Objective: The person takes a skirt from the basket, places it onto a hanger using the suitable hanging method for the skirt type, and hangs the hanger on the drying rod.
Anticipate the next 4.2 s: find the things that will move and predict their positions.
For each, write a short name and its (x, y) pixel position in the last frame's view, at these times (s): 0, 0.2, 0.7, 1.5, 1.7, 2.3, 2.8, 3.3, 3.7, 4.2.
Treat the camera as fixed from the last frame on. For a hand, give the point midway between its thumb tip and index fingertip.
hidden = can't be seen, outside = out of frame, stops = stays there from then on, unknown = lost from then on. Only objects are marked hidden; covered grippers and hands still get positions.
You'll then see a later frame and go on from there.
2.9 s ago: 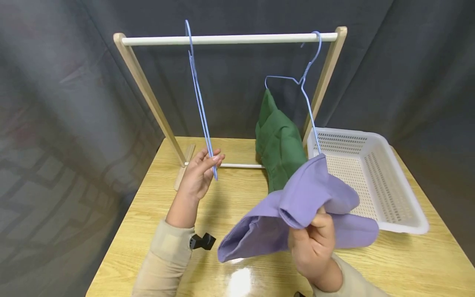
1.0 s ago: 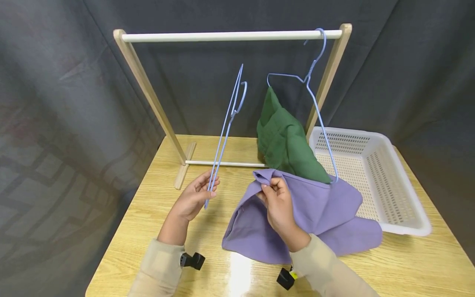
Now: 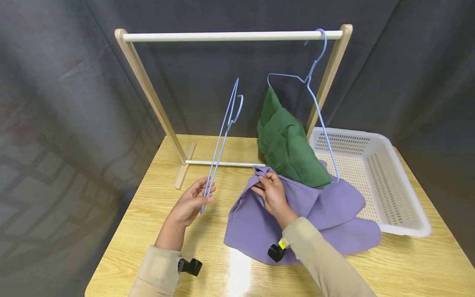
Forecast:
purple skirt: (306, 213) (305, 212) (305, 209) (305, 206) (305, 204) (304, 203) (303, 203) (302, 201) stops
blue wire hanger: (225, 139) (226, 141) (230, 151) (238, 163) (243, 167) (247, 172) (246, 176) (247, 179) (247, 183) (251, 187)
left hand: (211, 190) (211, 191) (210, 198) (213, 206) (214, 207) (215, 211) (215, 213) (216, 214) (217, 215) (218, 218)
right hand: (265, 178) (264, 177) (263, 172) (266, 167) (265, 165) (266, 164) (264, 162) (265, 160) (266, 159) (265, 156)

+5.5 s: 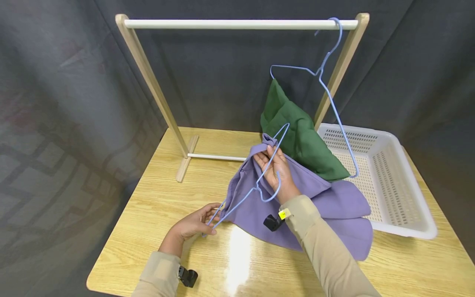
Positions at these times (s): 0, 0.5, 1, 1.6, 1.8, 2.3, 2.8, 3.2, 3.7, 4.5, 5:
purple skirt: (303, 191) (303, 190) (301, 189) (285, 222) (285, 224) (285, 210) (290, 215) stops
blue wire hanger: (254, 187) (254, 186) (255, 191) (261, 197) (263, 199) (262, 195) stops
left hand: (221, 220) (224, 224) (223, 227) (223, 230) (223, 230) (222, 229) (222, 230) (222, 230) (223, 230) (224, 231) (228, 221)
right hand: (273, 147) (272, 144) (264, 144) (252, 150) (254, 156) (263, 167) (268, 178) (279, 176) (286, 171) (281, 174) (282, 172)

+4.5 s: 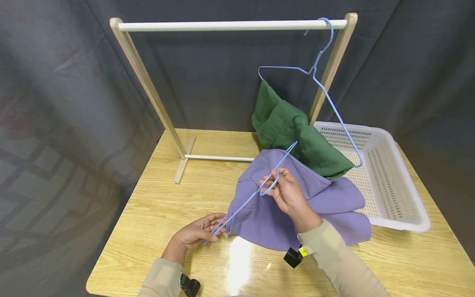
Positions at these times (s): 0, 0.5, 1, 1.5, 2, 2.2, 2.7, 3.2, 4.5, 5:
purple skirt: (285, 214) (285, 214) (285, 214) (282, 213) (282, 214) (282, 214) (280, 208) (275, 208) (273, 207) (272, 205)
blue wire hanger: (258, 191) (258, 190) (259, 192) (262, 193) (268, 195) (272, 197) (276, 196) (280, 199) (288, 201) (288, 198)
left hand: (223, 230) (226, 220) (230, 212) (239, 208) (239, 207) (239, 206) (238, 199) (237, 195) (208, 195) (204, 195)
right hand: (277, 171) (278, 170) (278, 171) (278, 171) (282, 172) (285, 173) (289, 172) (288, 173) (294, 170) (296, 164)

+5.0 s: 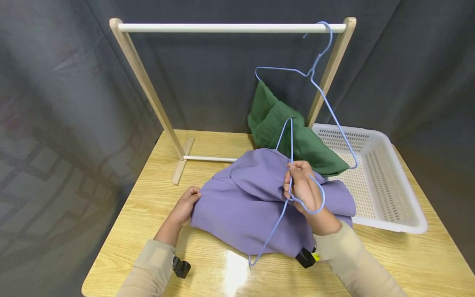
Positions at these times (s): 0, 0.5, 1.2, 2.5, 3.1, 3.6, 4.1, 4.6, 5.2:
purple skirt: (271, 206) (269, 208) (269, 209) (273, 218) (278, 219) (288, 225) (289, 226) stops
blue wire hanger: (286, 200) (286, 198) (283, 195) (288, 186) (292, 177) (292, 178) (291, 177) (286, 178) (286, 179)
left hand: (202, 196) (201, 195) (199, 194) (211, 211) (224, 218) (224, 213) (226, 200) (234, 175) (254, 168)
right hand: (295, 165) (291, 175) (286, 182) (289, 176) (291, 164) (294, 168) (292, 168) (285, 170) (285, 171)

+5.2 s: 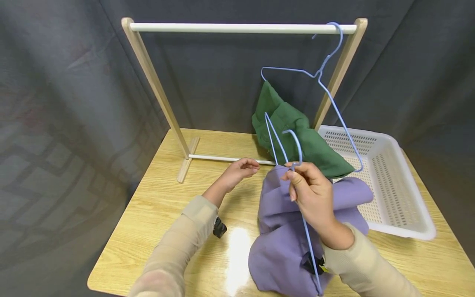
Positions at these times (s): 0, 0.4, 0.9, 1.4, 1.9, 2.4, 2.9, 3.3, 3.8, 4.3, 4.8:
purple skirt: (295, 229) (297, 226) (292, 224) (287, 222) (281, 219) (277, 215) (273, 212) (266, 212) (262, 210) (257, 205) (253, 206)
blue wire hanger: (293, 179) (306, 173) (305, 166) (300, 160) (297, 155) (297, 154) (294, 155) (289, 156) (288, 156) (287, 156) (284, 156)
left hand: (260, 168) (253, 166) (251, 168) (255, 172) (250, 169) (243, 163) (235, 154) (226, 146) (222, 141) (216, 137) (211, 136)
right hand: (292, 172) (310, 169) (314, 164) (312, 158) (311, 150) (309, 148) (305, 148) (301, 151) (299, 153) (297, 149) (293, 151)

